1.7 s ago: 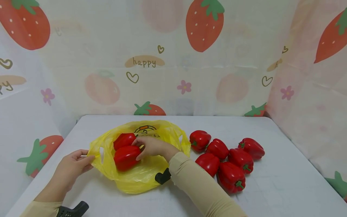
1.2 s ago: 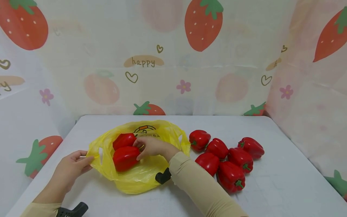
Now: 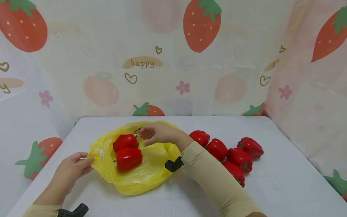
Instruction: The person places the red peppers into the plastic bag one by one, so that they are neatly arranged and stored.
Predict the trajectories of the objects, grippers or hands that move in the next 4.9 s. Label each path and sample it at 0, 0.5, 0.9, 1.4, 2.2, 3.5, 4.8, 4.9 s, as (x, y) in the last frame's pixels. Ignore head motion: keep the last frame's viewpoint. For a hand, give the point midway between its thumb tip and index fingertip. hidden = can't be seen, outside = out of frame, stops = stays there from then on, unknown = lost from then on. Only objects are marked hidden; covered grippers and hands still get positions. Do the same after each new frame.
red bell pepper: (235, 173) (235, 173) (235, 173) (235, 173) (235, 173) (235, 173) (230, 184) (229, 186)
right hand: (142, 138) (156, 129) (172, 124) (188, 123) (219, 137) (230, 161) (227, 169) (227, 170)

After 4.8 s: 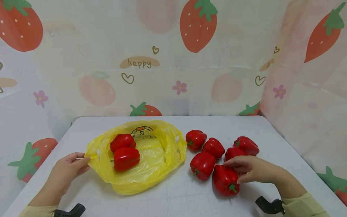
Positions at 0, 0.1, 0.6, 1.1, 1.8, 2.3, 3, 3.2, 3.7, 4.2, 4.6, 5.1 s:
red bell pepper: (226, 180) (226, 182) (224, 184) (224, 186) (226, 191) (225, 192) (220, 190) (219, 189) (220, 180) (216, 166) (206, 155) (189, 151)
right hand: (224, 168) (223, 168) (222, 172) (220, 172) (222, 172) (224, 178) (220, 177) (219, 176) (221, 169) (217, 158) (208, 148) (191, 144)

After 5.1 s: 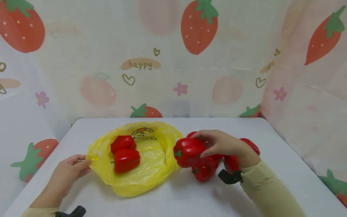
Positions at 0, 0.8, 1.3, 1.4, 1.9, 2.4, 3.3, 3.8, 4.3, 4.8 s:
red bell pepper: (189, 153) (156, 155) (140, 159) (137, 161) (132, 165) (127, 166) (125, 172) (126, 172) stops
right hand: (191, 145) (161, 147) (145, 151) (142, 151) (137, 156) (132, 157) (130, 164) (133, 165) (135, 167) (136, 165)

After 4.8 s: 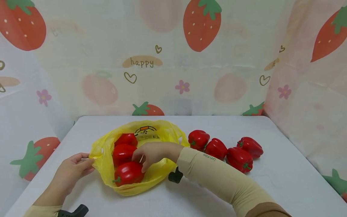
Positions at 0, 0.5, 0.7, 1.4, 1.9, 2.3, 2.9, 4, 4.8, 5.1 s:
red bell pepper: (209, 161) (209, 161) (209, 161) (209, 161) (209, 161) (209, 161) (209, 168) (210, 173) stops
right hand: (138, 163) (145, 155) (149, 151) (175, 140) (193, 144) (201, 151) (202, 157) (204, 164) stops

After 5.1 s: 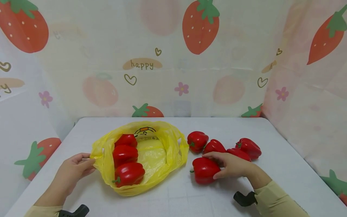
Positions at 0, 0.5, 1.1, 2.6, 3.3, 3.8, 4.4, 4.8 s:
red bell pepper: (205, 171) (205, 168) (199, 157) (155, 139) (143, 136) (143, 136) (147, 137) (147, 141)
right hand: (204, 163) (204, 159) (199, 150) (157, 134) (146, 131) (146, 131) (149, 132) (150, 136)

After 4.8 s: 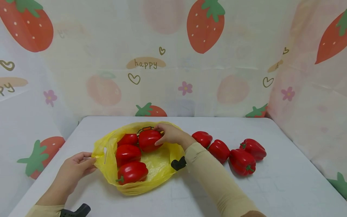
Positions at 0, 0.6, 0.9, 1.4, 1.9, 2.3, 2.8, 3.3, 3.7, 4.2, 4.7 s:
right hand: (153, 135) (153, 136) (154, 135) (158, 131) (165, 127) (175, 124) (192, 124) (206, 130) (211, 136) (213, 141) (213, 144)

